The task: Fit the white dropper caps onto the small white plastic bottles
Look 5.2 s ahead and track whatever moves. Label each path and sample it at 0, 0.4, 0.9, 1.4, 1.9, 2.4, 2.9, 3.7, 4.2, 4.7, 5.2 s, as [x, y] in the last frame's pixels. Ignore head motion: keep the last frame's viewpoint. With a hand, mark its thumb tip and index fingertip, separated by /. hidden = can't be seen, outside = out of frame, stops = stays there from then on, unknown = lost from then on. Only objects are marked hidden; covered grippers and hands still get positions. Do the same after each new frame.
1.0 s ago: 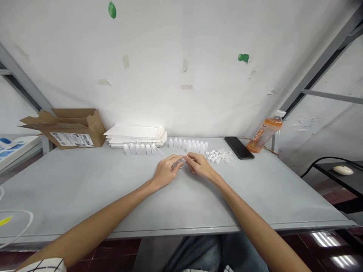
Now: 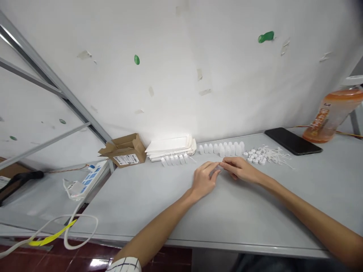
small white plastic bottle: [216, 169] [217, 168] [215, 162] [214, 165] [211, 166] [207, 162] [209, 163] [214, 165] [214, 168] [212, 169] [209, 168]
white dropper cap: hidden hidden [220, 160] [218, 161] [219, 168] [216, 162] [214, 161] [219, 164] [219, 167] [217, 169] [215, 168]
left hand: [217, 171]/[221, 166] [217, 170]/[221, 165] [217, 167]/[216, 161] [218, 166]/[215, 162] [213, 169]/[211, 165] [211, 162]/[211, 162] [212, 162]/[212, 163] [216, 166]/[216, 165] [217, 167]/[218, 169] [213, 167]/[214, 167] [212, 168]/[213, 167]
right hand: [217, 164]/[227, 173] [217, 165]/[227, 172] [222, 154]/[224, 166] [217, 171]/[219, 171] [218, 172]/[220, 169] [217, 160]/[218, 159] [215, 156]/[214, 155] [220, 162]/[223, 159] [219, 164]/[221, 162] [218, 169]/[220, 166] [217, 170]/[219, 168]

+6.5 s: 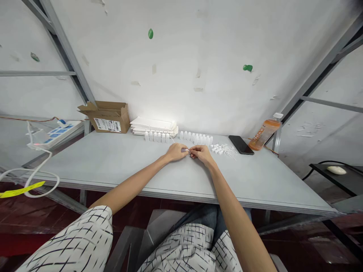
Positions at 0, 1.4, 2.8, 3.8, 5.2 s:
small white plastic bottle: [185, 150] [135, 132] [141, 136] stops
white dropper cap: [188, 150] [136, 130] [140, 132] stops
left hand: [187, 151]/[188, 151] [138, 130]/[136, 129] [144, 136]/[140, 134] [195, 138]/[197, 135] [198, 139]/[197, 138]
right hand: [189, 151]/[189, 151] [193, 147]/[193, 149] [193, 146]/[193, 150] [199, 147]/[197, 149] [199, 146]/[197, 149]

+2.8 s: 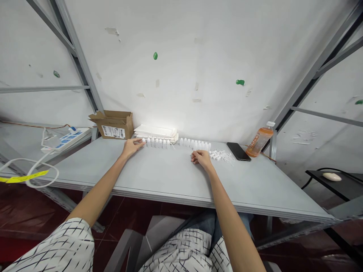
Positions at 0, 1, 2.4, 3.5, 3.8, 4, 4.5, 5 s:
small white plastic bottle: hidden hidden [195, 145] [180, 148] stops
left hand: [147, 143]/[143, 140] [195, 145]/[196, 142] [197, 146]/[196, 145] [184, 148]/[182, 148] [185, 150]/[182, 150] [186, 151]/[182, 151] stops
right hand: [192, 152]/[192, 156] [198, 153]/[196, 155] [198, 153]/[196, 155] [232, 151]/[229, 147] [227, 153]/[225, 150] [227, 152]/[225, 151] [235, 148]/[232, 147] [230, 143]/[228, 143]

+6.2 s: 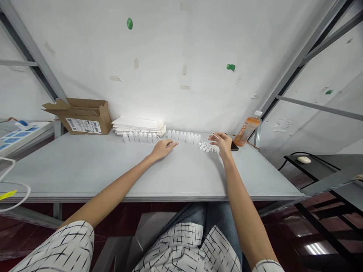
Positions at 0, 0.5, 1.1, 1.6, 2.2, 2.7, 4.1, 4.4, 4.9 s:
small white plastic bottle: [172, 144] [178, 147] [181, 148] [181, 149] [179, 149] [181, 151] [182, 148] stops
white dropper cap: [212, 136] [190, 145] [187, 149] [186, 149] [184, 149] [185, 151] [185, 147] stops
left hand: [178, 143]/[173, 149] [180, 140]/[179, 150] [183, 143]/[180, 153] [184, 145]/[178, 154] [184, 149]/[183, 149] [181, 151]/[184, 149] [182, 149]/[189, 147] [183, 146]/[185, 145] [184, 148]/[185, 147]
right hand: [212, 133]/[213, 135] [190, 144]/[190, 145] [187, 148]/[187, 149] [185, 149]/[185, 150] [184, 151]/[184, 148] [185, 151]/[186, 149] [186, 148]/[186, 148] stops

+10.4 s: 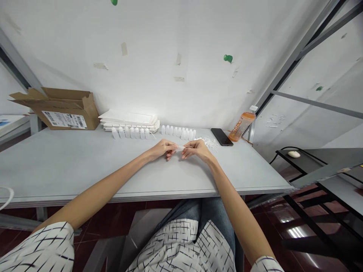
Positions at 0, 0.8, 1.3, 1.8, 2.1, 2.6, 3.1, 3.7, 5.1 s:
left hand: [181, 147]/[174, 153] [181, 149]/[175, 155] [181, 149]/[175, 155] [181, 149]/[174, 155] [181, 149]/[174, 156] [182, 149]/[174, 156] [182, 150]/[179, 155] [182, 148]/[177, 153] [182, 148]/[182, 153]

